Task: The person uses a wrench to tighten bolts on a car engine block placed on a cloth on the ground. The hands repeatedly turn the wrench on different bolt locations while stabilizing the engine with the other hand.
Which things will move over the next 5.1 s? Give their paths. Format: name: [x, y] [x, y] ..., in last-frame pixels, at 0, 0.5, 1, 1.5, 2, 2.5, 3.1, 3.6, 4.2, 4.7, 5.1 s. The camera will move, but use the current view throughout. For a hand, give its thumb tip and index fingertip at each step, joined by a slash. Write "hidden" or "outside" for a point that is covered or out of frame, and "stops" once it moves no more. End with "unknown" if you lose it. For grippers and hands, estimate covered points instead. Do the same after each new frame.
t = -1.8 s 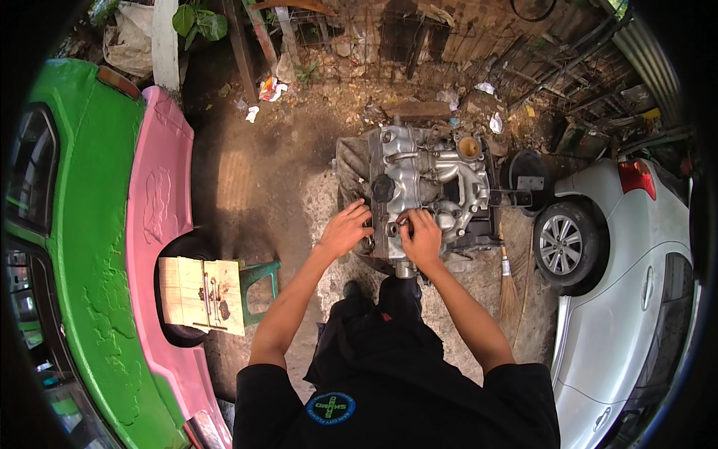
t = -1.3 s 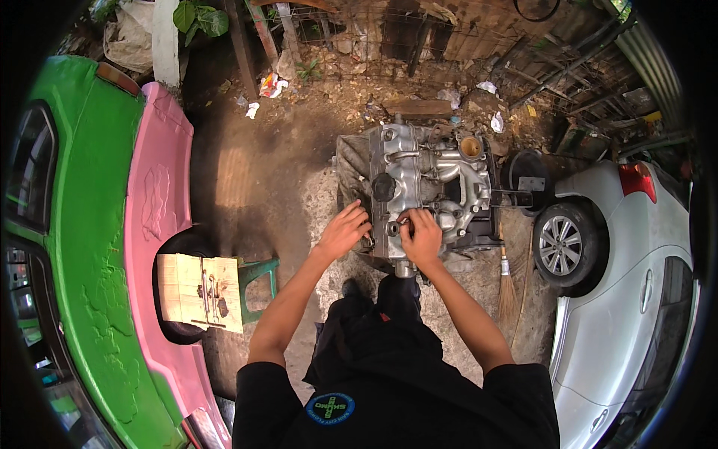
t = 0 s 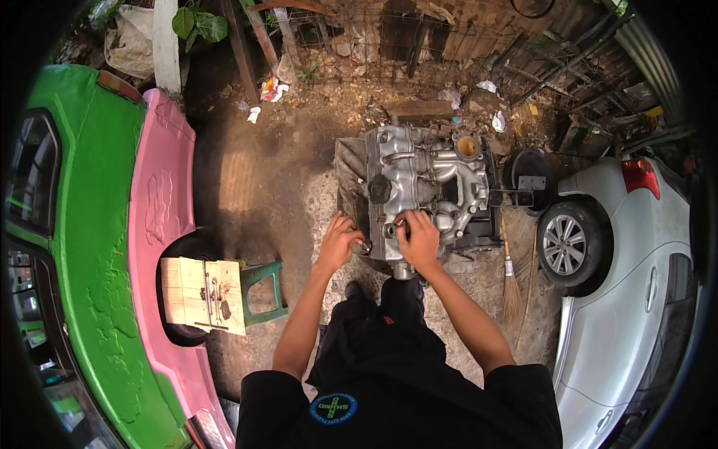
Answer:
small metal wrench: [353, 237] [357, 229] [362, 228] [357, 232] [360, 261] [346, 241] [351, 246] [355, 258] [353, 248] [361, 229] [359, 229]
left hand: [361, 241]/[361, 239] [362, 240]/[361, 235] [360, 236]/[364, 233] [360, 236]/[360, 235] [356, 248]/[362, 264] [357, 242]/[355, 241] [364, 241]/[361, 246] [353, 247]/[361, 258] [359, 249]/[359, 247] [362, 239]/[363, 235] [357, 240]/[360, 236]

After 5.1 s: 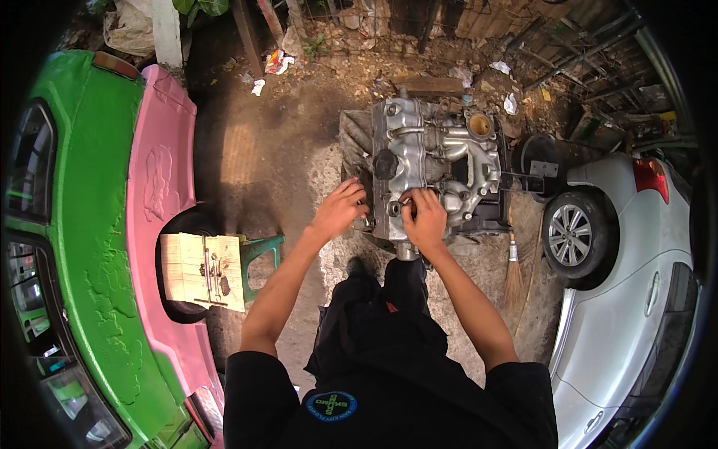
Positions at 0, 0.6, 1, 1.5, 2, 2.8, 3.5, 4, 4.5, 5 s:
small metal wrench: [362, 205] [368, 204] [365, 203] [363, 207] [366, 204] [366, 233] [363, 205] [362, 205] [358, 236] [358, 210]
left hand: [360, 217]/[363, 213] [365, 216]/[368, 210] [364, 215]/[367, 207] [359, 220]/[366, 216] [359, 219]/[367, 214] [362, 224]/[369, 238] [364, 217]/[366, 210] [365, 214]/[364, 211] [357, 225]/[361, 237] [363, 220]/[365, 216]

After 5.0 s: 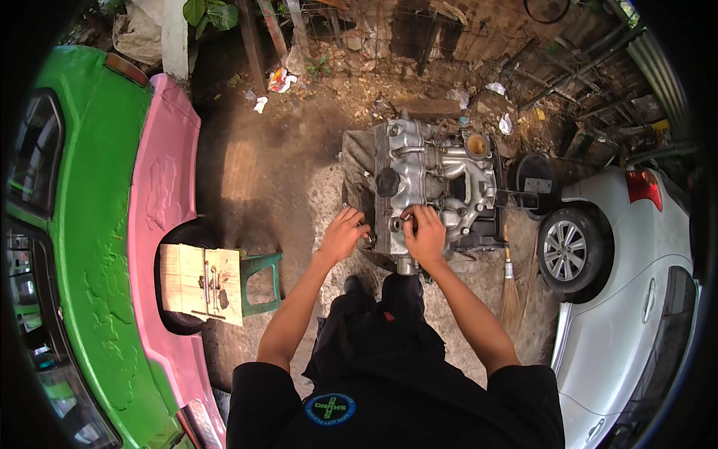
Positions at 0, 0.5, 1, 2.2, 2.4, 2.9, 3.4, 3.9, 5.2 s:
small metal wrench: [359, 227] [368, 223] [370, 225] [367, 220] [367, 220] [371, 256] [352, 236] [366, 222] [353, 241]
left hand: [364, 236]/[366, 233] [365, 234]/[372, 229] [366, 235]/[370, 229] [369, 234]/[368, 228] [368, 232]/[367, 227] [368, 242]/[376, 257] [360, 239]/[357, 239] [367, 237]/[366, 230] [361, 239]/[358, 239]

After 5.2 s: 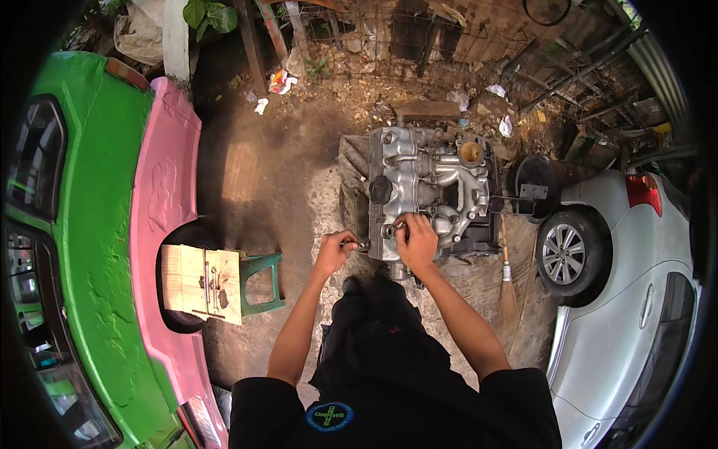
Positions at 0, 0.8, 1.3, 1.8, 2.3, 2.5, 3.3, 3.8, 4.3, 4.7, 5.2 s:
small metal wrench: [349, 245] [360, 258] [349, 247] [354, 237] [360, 233] [360, 232] [346, 245] [360, 229] [350, 258] [344, 244] [356, 231]
left hand: [357, 243]/[354, 242] [361, 247]/[362, 254] [353, 243]/[356, 249] [361, 249]/[357, 243] [363, 244]/[361, 239] [362, 240]/[358, 237] [356, 249]/[353, 248] [364, 244]/[361, 235] [349, 242]/[353, 264] [353, 242]/[349, 245] [363, 239]/[362, 235]

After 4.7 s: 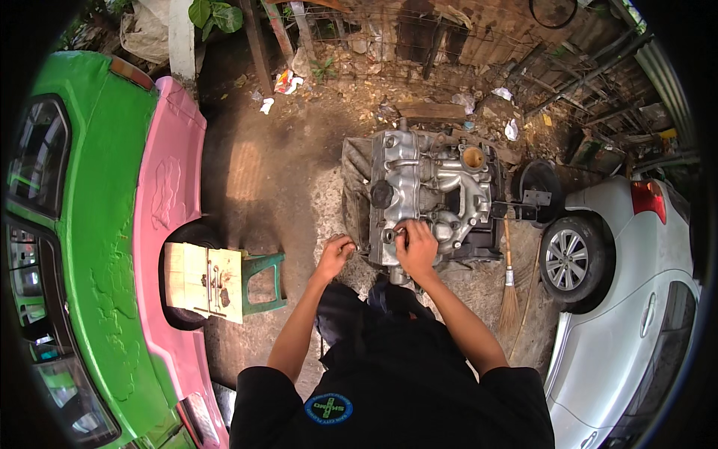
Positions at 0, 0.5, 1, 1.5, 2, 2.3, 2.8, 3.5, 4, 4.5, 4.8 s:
small metal wrench: [346, 247] [357, 234] [358, 239] [358, 244] [359, 248] [356, 246] [358, 243] [359, 243] [355, 243] [352, 246] [357, 237]
left hand: [355, 245]/[351, 248] [364, 242]/[363, 238] [362, 248]/[361, 242] [364, 246]/[361, 244] [367, 247]/[360, 244] [366, 245]/[357, 243] [366, 238]/[364, 250] [370, 242]/[364, 249] [369, 242]/[368, 245] [366, 243]/[369, 243] [372, 245]/[372, 243]

